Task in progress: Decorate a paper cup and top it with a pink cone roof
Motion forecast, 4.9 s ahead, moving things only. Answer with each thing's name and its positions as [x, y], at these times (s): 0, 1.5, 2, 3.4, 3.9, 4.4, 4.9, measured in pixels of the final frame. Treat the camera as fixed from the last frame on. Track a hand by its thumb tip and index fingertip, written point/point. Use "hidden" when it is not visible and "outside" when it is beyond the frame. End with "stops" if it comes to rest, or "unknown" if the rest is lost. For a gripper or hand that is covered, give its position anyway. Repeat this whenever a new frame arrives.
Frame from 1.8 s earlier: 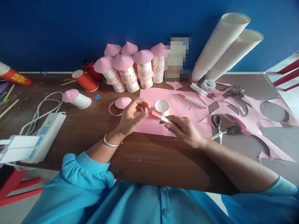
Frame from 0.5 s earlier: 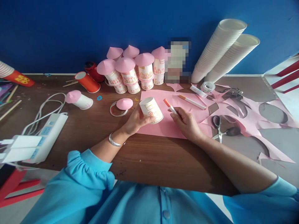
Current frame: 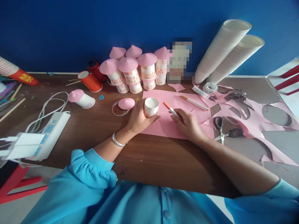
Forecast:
decorated white paper cup: [151, 107] [148, 106] [150, 106] [150, 106] [153, 108] [160, 116] [163, 120]
white marker with red cap: [171, 110] [170, 114] [177, 105] [186, 108] stops
left hand: [161, 116]/[151, 103] [154, 112]/[147, 98] [158, 116]/[148, 93] [133, 109]/[131, 96] [155, 114]/[151, 100] [159, 125]/[158, 108] [158, 106]/[156, 87]
right hand: [171, 116]/[170, 115] [177, 115]/[174, 116] [180, 107]/[178, 107] [191, 123]/[189, 121] [208, 106]/[205, 102] [201, 106]/[198, 106] [199, 101]/[196, 102]

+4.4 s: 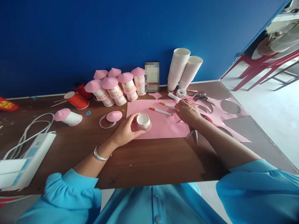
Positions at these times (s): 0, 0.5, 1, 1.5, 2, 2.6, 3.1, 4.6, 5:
white marker with orange-brown cap: [169, 106] [158, 103] [153, 120] [139, 103] [146, 109] hidden hidden [147, 109] [147, 109]
white glue stick with blue label: [174, 97] [174, 97] [174, 97] [174, 97] [173, 96] [152, 108] [162, 101] [154, 135] [151, 138]
pink paper scrap: hidden hidden hidden hidden hidden [158, 115] [151, 112] [192, 108] [192, 108]
left hand: [143, 130]/[141, 115] [135, 113]/[133, 98] [144, 127]/[145, 126] [133, 107]/[134, 109] [135, 110]/[137, 108] [143, 114]/[139, 102] [154, 113]/[152, 110] [153, 143]/[145, 140] [150, 146]/[143, 140]
right hand: [177, 108]/[176, 109] [168, 105]/[168, 105] [159, 117]/[158, 116] [173, 100]/[171, 99] [177, 98]/[177, 96] [153, 112]/[152, 106] [167, 103]/[165, 102] [157, 134]/[155, 132] [155, 136]/[152, 135]

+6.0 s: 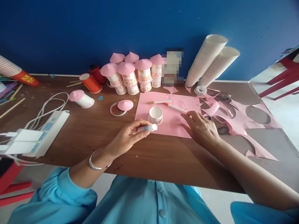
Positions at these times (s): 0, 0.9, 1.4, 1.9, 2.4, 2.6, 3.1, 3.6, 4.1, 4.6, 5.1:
white glue stick with blue label: [148, 128] [163, 131] [164, 131] [164, 133] [162, 133] [162, 134] [161, 134] [158, 127] [160, 126] [155, 127] [156, 127]
left hand: [151, 130]/[153, 128] [162, 140]/[159, 140] [160, 138]/[161, 141] [160, 140]/[164, 141] [161, 145]/[160, 140] [162, 146]/[159, 143] [163, 146]/[158, 143] [161, 141]/[154, 139] [158, 132]/[155, 123] [156, 130]/[151, 128] [157, 134]/[154, 126]
right hand: [183, 122]/[182, 118] [165, 130]/[164, 126] [166, 129]/[168, 127] [166, 131]/[168, 130] [164, 133]/[165, 131] [163, 133]/[165, 132] [161, 132]/[163, 132] [164, 134]/[156, 131] [162, 129]/[161, 125] [161, 126]/[159, 132] [162, 131]/[160, 124]

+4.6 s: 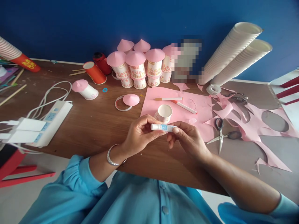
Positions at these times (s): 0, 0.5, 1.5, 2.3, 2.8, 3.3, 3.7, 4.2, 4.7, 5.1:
decorated white paper cup: [164, 114] [164, 114] [168, 118] [168, 119] [167, 119] [166, 119] [166, 119] [166, 119] [164, 115] [165, 116]
white glue stick with blue label: [164, 128] [167, 128] [192, 104] [184, 102] [184, 105] [187, 106] [185, 106] [185, 108] [184, 110] [185, 106]
left hand: [166, 131]/[160, 129] [167, 135]/[164, 126] [171, 126]/[171, 112] [172, 129]/[171, 113] [172, 129]/[169, 113] [173, 130]/[168, 113] [173, 130]/[167, 114] [172, 129]/[167, 115] [171, 125]/[164, 111] [170, 125]/[165, 112]
right hand: [172, 127]/[168, 132] [173, 132]/[171, 124] [184, 106]/[185, 104] [178, 104]/[178, 104] [177, 108]/[178, 108] [178, 108]/[182, 108] [177, 108]/[181, 110] [177, 110]/[181, 111] [176, 110]/[181, 110] [177, 107]/[183, 109]

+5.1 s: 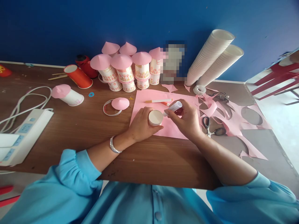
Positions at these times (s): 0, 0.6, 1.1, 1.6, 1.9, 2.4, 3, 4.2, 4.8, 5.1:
white glue stick with blue label: [173, 108] [174, 110] [172, 106] [170, 103] [168, 103] [174, 103] [170, 108] [173, 105] [171, 109] [171, 109]
right hand: [166, 109]/[172, 111] [165, 111]/[170, 110] [165, 107]/[170, 108] [162, 104]/[166, 105] [161, 106]/[165, 107] [167, 101]/[171, 102] [162, 111]/[167, 107] [165, 108]/[169, 105] [163, 111]/[168, 109] [162, 112]/[167, 110]

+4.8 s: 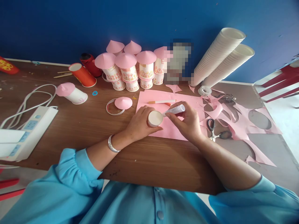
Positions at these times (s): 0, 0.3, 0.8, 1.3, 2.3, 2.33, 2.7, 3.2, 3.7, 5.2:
white glue stick with blue label: [175, 110] [175, 110] [175, 112] [175, 114] [176, 111] [175, 111] [175, 114] [173, 112] [175, 111] [183, 107]
left hand: [162, 129]/[156, 114] [161, 127]/[154, 114] [161, 127]/[155, 112] [158, 124]/[157, 109] [156, 125]/[159, 108] [156, 125]/[159, 108] [161, 125]/[155, 111] [161, 126]/[156, 112] [161, 126]/[156, 112] [158, 120]/[156, 105]
right hand: [166, 112]/[172, 110] [166, 113]/[171, 111] [166, 114]/[171, 112] [166, 116]/[172, 114] [167, 113]/[171, 111] [167, 113]/[171, 111] [166, 116]/[171, 114] [165, 114]/[171, 112] [166, 114]/[170, 112] [174, 110]/[177, 105]

